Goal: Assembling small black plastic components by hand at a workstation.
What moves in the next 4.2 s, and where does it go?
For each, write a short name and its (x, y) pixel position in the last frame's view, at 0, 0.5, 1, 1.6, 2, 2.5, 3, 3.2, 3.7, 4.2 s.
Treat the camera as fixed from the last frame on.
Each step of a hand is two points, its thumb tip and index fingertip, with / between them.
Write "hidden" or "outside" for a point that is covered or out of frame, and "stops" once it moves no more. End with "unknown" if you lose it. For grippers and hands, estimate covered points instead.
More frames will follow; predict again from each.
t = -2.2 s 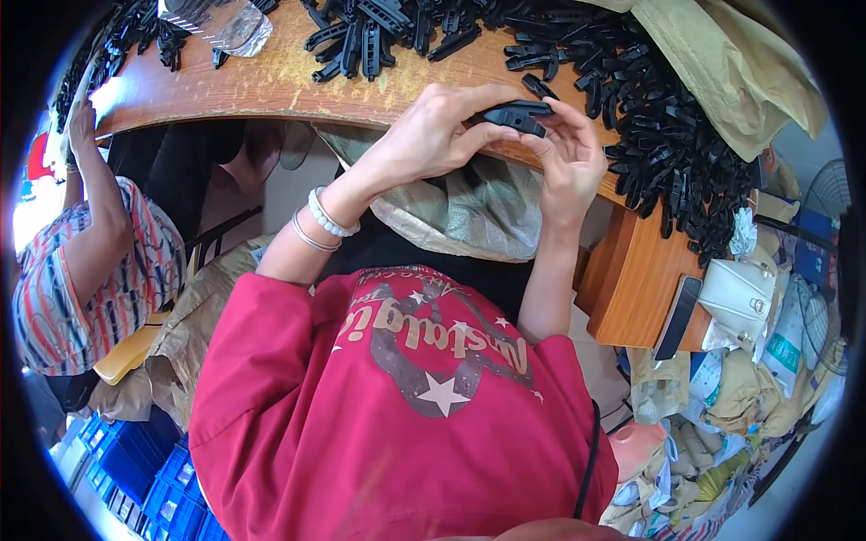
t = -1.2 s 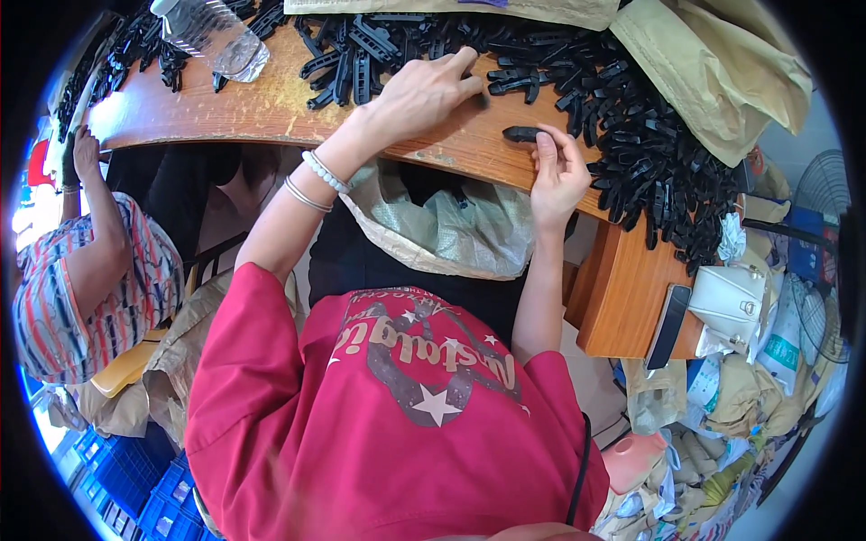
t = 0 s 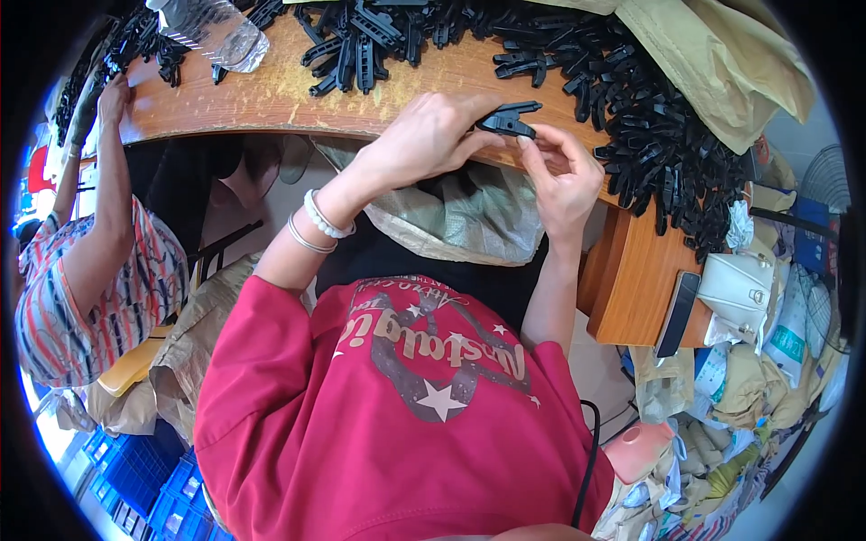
short black plastic clip part: (507, 126) (502, 150) hidden hidden hidden hidden hidden hidden hidden hidden
long black plastic clip part: (510, 111) (494, 142) hidden hidden hidden hidden hidden hidden hidden hidden
pile of long black plastic parts: (355, 43) (355, 43) (345, 43) (437, 39) (422, 48) stops
short black plastic clip part: hidden hidden (500, 73) (460, 94) (472, 97) (483, 92) (502, 102) (490, 131) (486, 141) (495, 132)
long black plastic clip part: hidden hidden hidden hidden hidden hidden hidden (455, 125) (477, 103) (494, 116)
left hand: (502, 138)/(501, 108) (491, 175)/(492, 146) (453, 31)/(452, 16) (463, 63)/(429, 15) (369, 22)/(367, 16) (351, 24)/(352, 16) (377, 66)/(384, 53) (442, 101)/(465, 112) (462, 122)/(465, 102) (486, 144)/(493, 104)
right hand: (522, 140)/(530, 125) (528, 155)/(529, 133) (512, 86)/(517, 65) (472, 103)/(468, 82) (480, 106)/(482, 89) (484, 103)/(486, 84) (501, 110)/(498, 91) (492, 138)/(488, 117) (502, 148)/(494, 128) (507, 143)/(520, 127)

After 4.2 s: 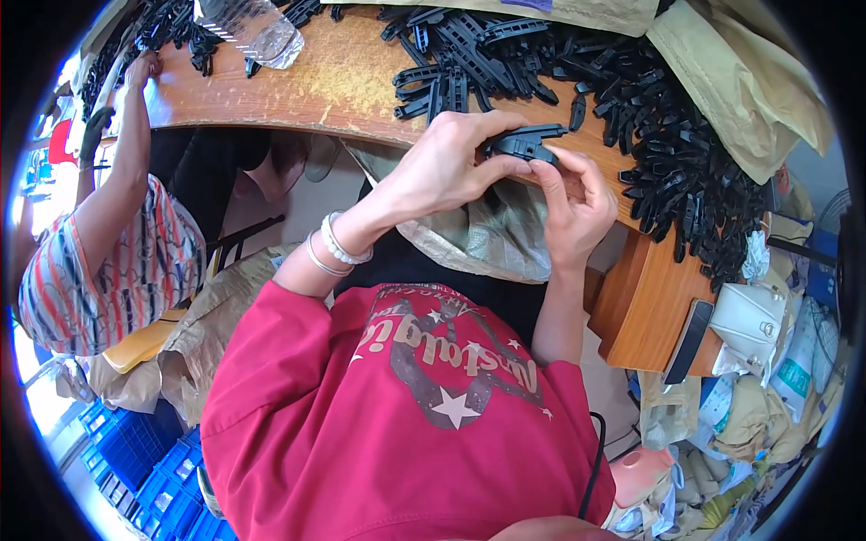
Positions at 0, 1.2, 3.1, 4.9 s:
long black plastic clip part: (525, 134) (509, 147) hidden hidden
left hand: (516, 161)/(525, 122) (521, 166)/(527, 131) (469, 142)/(455, 135) (521, 177)/(532, 146)
right hand: (536, 162)/(550, 147) (539, 162)/(546, 145) (584, 100)/(581, 89) (540, 172)/(555, 141)

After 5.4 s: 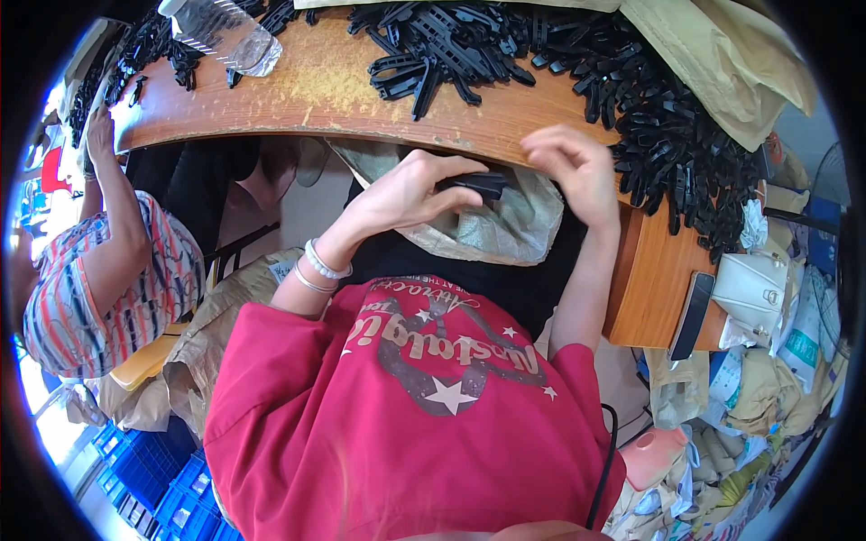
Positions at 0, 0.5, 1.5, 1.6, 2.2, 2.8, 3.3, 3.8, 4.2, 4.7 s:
long black plastic clip part: (425, 95) (432, 103) (470, 123) (464, 126) (505, 121) (508, 137) hidden hidden hidden hidden
short black plastic clip part: hidden (572, 74) (553, 109) (549, 115) (502, 147) (505, 150) hidden hidden hidden hidden
short black plastic clip part: hidden hidden hidden hidden hidden hidden (571, 98) (537, 111) (512, 123) (512, 108)
left hand: (481, 200)/(483, 179) (423, 111)/(441, 94) (461, 110)/(474, 105) (458, 114)/(470, 107) (486, 115)/(501, 132) (509, 163)/(508, 133) (463, 70)/(456, 86) (461, 68)/(470, 51) (475, 74)/(473, 64) (488, 61)/(474, 41)
right hand: (534, 153)/(531, 146) (562, 74)/(572, 59) (546, 112)/(562, 103) (541, 123)/(557, 118) (523, 155)/(519, 135) (521, 154)/(530, 129) (567, 105)/(584, 100) (536, 108)/(541, 98) (520, 129)/(525, 116) (528, 117)/(528, 99)

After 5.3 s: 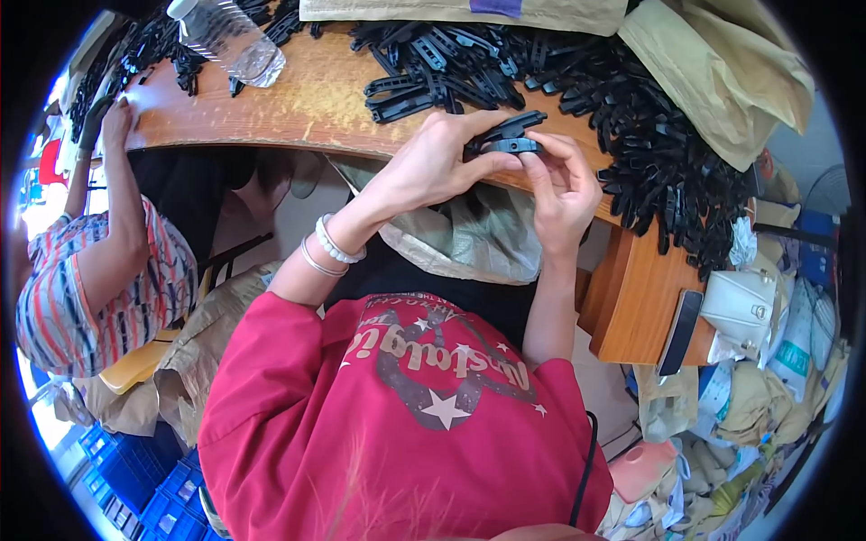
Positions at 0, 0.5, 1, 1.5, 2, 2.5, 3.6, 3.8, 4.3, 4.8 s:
short black plastic clip part: (511, 146) (513, 159) (476, 216) hidden hidden hidden hidden hidden hidden hidden
long black plastic clip part: (507, 128) (519, 144) (466, 209) hidden hidden hidden hidden hidden hidden hidden
long black plastic clip part: hidden (455, 117) (455, 117) (455, 122) (470, 133) (465, 141) (442, 174) hidden hidden hidden
short black plastic clip part: hidden hidden hidden (571, 133) (571, 133) (546, 149) (444, 181) hidden hidden hidden
long black plastic clip part: hidden hidden hidden (478, 111) (478, 111) (478, 111) (478, 111) (476, 114) (499, 142) (505, 161)
short black plastic clip part: hidden hidden hidden hidden hidden (552, 135) (547, 136) (544, 140) (510, 169) (513, 172)
left hand: (516, 160)/(515, 118) (499, 168)/(508, 134) (477, 216)/(474, 194) (462, 132)/(436, 141) (468, 144)/(452, 158) (466, 139)/(466, 131) (471, 117)/(462, 153) (478, 103)/(443, 107) (497, 139)/(498, 146) (514, 193)/(516, 161)
right hand: (525, 156)/(530, 138) (521, 171)/(540, 136) (587, 120)/(585, 108) (586, 127)/(584, 103) (577, 135)/(583, 114) (553, 160)/(563, 149) (551, 149)/(561, 134) (539, 151)/(551, 137) (527, 171)/(520, 152) (528, 180)/(533, 168)

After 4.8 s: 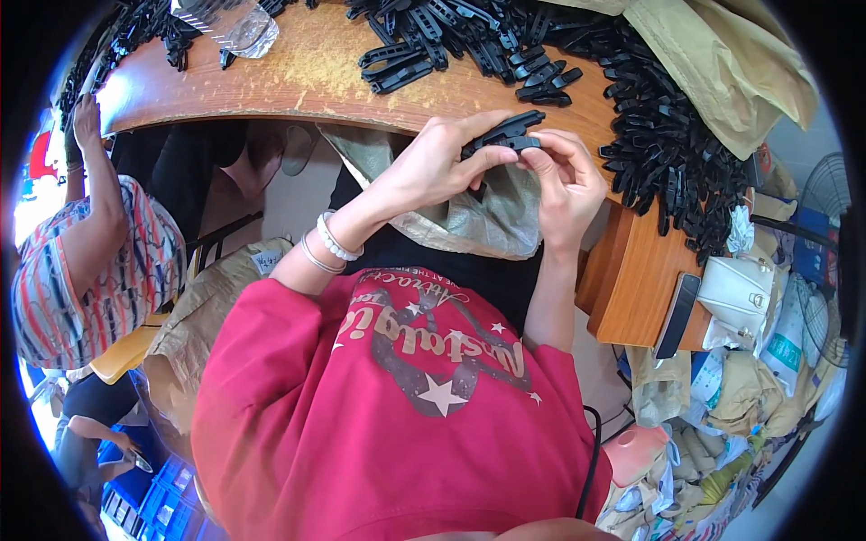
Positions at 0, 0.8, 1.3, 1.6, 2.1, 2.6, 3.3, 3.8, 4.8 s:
long black plastic clip part: (505, 130) (494, 190) hidden hidden hidden hidden hidden hidden hidden
short black plastic clip part: (511, 143) (505, 197) hidden hidden hidden hidden hidden hidden hidden
long black plastic clip part: (405, 77) (405, 77) (440, 88) (460, 105) (483, 101) (504, 119) hidden hidden hidden
short black plastic clip part: hidden (538, 94) (537, 99) (546, 79) (534, 119) (506, 133) hidden hidden hidden
short black plastic clip part: hidden hidden hidden hidden (548, 106) (548, 106) (540, 110) (511, 123) (496, 150)
long black plastic clip part: hidden hidden hidden (391, 65) (391, 65) (391, 65) (397, 62) (496, 96) (488, 141)
left hand: (513, 164)/(515, 132) (494, 190)/(483, 163) (441, 96)/(435, 85) (456, 86)/(462, 96) (480, 100)/(491, 105) (496, 146)/(505, 114) (396, 71)/(388, 61) (479, 94)/(492, 94) (498, 173)/(499, 134)
right hand: (527, 152)/(533, 140) (538, 166)/(536, 153) (530, 107)/(547, 95) (545, 91)/(558, 73) (519, 130)/(531, 105) (514, 141)/(529, 122) (528, 110)/(544, 99) (522, 131)/(524, 112) (526, 137)/(527, 119)

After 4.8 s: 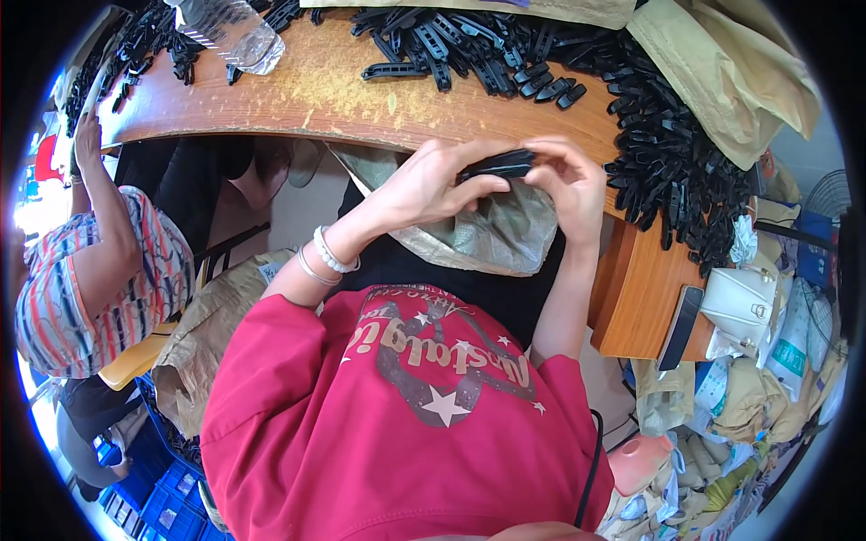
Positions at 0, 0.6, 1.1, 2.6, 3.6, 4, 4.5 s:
long black plastic clip part: (395, 70) (420, 92) (489, 122) hidden hidden hidden hidden
short black plastic clip part: (553, 91) (539, 125) (493, 140) hidden hidden hidden hidden
short black plastic clip part: hidden (547, 104) (547, 104) (526, 118) (484, 142) hidden hidden
long black plastic clip part: hidden hidden (420, 65) (412, 66) (473, 132) hidden hidden
long black plastic clip part: hidden hidden hidden hidden (439, 74) (439, 74) (413, 80)
left hand: (505, 193)/(506, 153) (414, 99)/(409, 88) (481, 129)/(483, 131) (426, 85)/(404, 84) (483, 156)/(483, 129) (488, 198)/(489, 171) (437, 83)/(415, 72)
right hand: (533, 156)/(534, 138) (541, 139)/(554, 131) (513, 152)/(517, 138) (531, 131)/(533, 118) (499, 144)/(503, 129) (530, 153)/(527, 138) (558, 105)/(570, 92)

